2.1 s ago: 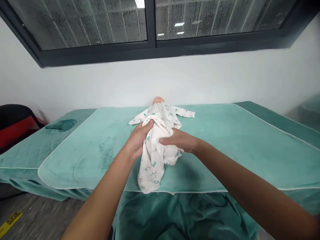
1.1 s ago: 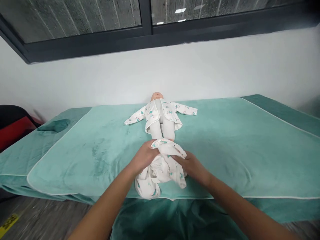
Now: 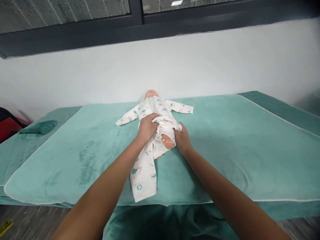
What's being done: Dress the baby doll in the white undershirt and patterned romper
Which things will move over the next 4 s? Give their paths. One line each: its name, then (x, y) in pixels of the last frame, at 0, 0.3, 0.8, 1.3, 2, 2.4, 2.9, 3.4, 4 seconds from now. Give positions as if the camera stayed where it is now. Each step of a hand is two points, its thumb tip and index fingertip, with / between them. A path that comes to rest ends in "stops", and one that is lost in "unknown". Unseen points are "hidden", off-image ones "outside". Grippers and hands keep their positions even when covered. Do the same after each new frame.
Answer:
white patterned baby pants: (154, 145) (151, 144) (146, 141) (143, 145) (145, 141) (151, 138) (151, 137) (149, 147) (150, 162)
left hand: (156, 124)/(163, 119) (153, 128)/(155, 125) (144, 128)/(144, 124) (141, 125)/(143, 127) (141, 123)/(146, 125) (143, 132)/(148, 128) (144, 128)/(149, 127) (143, 136)/(145, 134) (146, 159)/(145, 154)
right hand: (174, 128)/(171, 127) (172, 129)/(170, 121) (149, 126)/(155, 127) (150, 143)/(148, 140) (149, 136)/(146, 135) (148, 126)/(145, 128) (147, 123)/(145, 125) (145, 139)/(144, 138) (154, 144)/(153, 144)

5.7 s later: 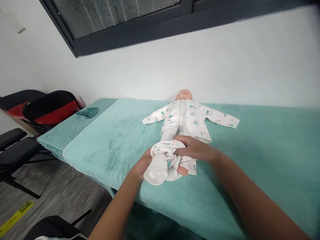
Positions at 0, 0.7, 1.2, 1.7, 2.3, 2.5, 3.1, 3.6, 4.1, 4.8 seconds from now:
white patterned baby pants: (167, 161) (168, 163) (169, 155) (170, 152) (171, 149) (172, 149) (176, 153) (176, 153) (176, 156) (171, 156)
white patterned long-sleeved baby top: (186, 119) (186, 119) (186, 119) (186, 119) (186, 119) (186, 119) (184, 113) (185, 119) (185, 115) (185, 115)
left hand: (166, 159)/(167, 152) (166, 161)/(166, 152) (160, 148)/(159, 143) (162, 137)/(161, 138) (158, 128)/(161, 130) (160, 129)/(161, 129) (176, 125)/(174, 125) (158, 128)/(158, 128) (165, 147)/(165, 143) (160, 140)/(160, 140)
right hand: (174, 152)/(175, 151) (172, 154)/(169, 148) (175, 145)/(176, 146) (175, 139)/(170, 139) (177, 138)/(176, 137) (175, 137)/(177, 136) (189, 125)/(190, 129) (227, 123)/(230, 128) (193, 154)/(193, 152) (175, 150)/(174, 147)

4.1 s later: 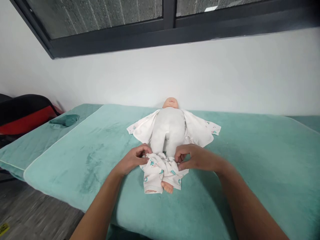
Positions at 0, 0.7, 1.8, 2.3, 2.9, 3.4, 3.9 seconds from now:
white patterned baby pants: (162, 171) (157, 171) (165, 164) (163, 158) (166, 158) stops
left hand: (151, 161)/(151, 157) (146, 153)/(145, 153) unknown
right hand: (179, 168)/(180, 165) (161, 165)/(160, 161) (179, 148)/(178, 137) (181, 143)/(182, 130) (183, 128)/(183, 129) (179, 132)/(176, 125) (185, 128)/(184, 129)

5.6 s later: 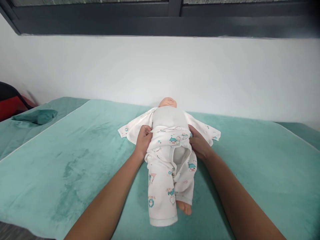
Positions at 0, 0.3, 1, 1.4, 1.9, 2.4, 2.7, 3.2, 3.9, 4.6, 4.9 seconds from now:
left hand: (154, 134)/(150, 132) (154, 135)/(152, 129) (156, 133)/(156, 125) (152, 130)/(154, 122) (154, 133)/(156, 126) (150, 118)/(150, 121) (152, 119)/(152, 123) (155, 129)/(155, 131) (161, 135)/(163, 129) (161, 122)/(162, 123) (162, 125)/(162, 124)
right hand: (184, 140)/(179, 124) (188, 137)/(180, 128) (185, 134)/(178, 129) (189, 133)/(185, 122) (184, 136)/(186, 135) (178, 118)/(180, 121) (176, 116)/(179, 120) (183, 128)/(181, 131) (181, 132)/(178, 127) (180, 128)/(176, 128) (182, 129)/(176, 126)

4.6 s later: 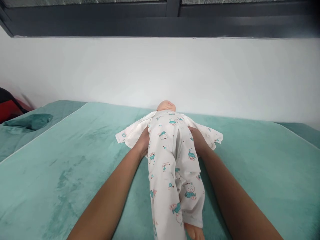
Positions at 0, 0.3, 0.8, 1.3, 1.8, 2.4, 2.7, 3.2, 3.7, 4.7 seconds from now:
white patterned baby pants: (174, 171) (173, 169) (173, 171) (172, 174) (170, 170) (168, 170) (168, 168) (168, 170) (168, 169) (171, 197)
left hand: (161, 127)/(162, 127) (162, 130)/(162, 128) (161, 129)/(161, 131) (155, 125)/(159, 129) (151, 127)/(154, 124) (155, 120)/(156, 121) (156, 120)/(154, 122) (150, 122)/(153, 120) (146, 149)/(150, 145) (150, 239)/(153, 236)
right hand: (181, 132)/(177, 131) (183, 133)/(177, 130) (181, 133)/(175, 131) (181, 132)/(180, 136) (185, 133)/(181, 131) (174, 120)/(175, 120) (171, 116)/(174, 119) (175, 117)/(175, 118) (183, 148)/(181, 137) outside

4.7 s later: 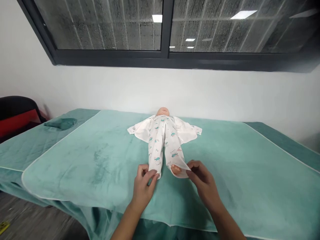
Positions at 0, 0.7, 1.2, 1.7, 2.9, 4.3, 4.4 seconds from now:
left hand: (155, 176)/(157, 173) (154, 179)/(158, 181) (146, 147)/(149, 143) (155, 146)/(157, 139) (138, 129)/(138, 131) (163, 137)/(169, 140) (165, 133)/(169, 135)
right hand: (187, 171)/(187, 173) (177, 179)/(179, 186) (175, 146)/(173, 145) (178, 150)/(174, 152) (182, 119)/(180, 120) (166, 116)/(163, 115) (165, 116)/(166, 114)

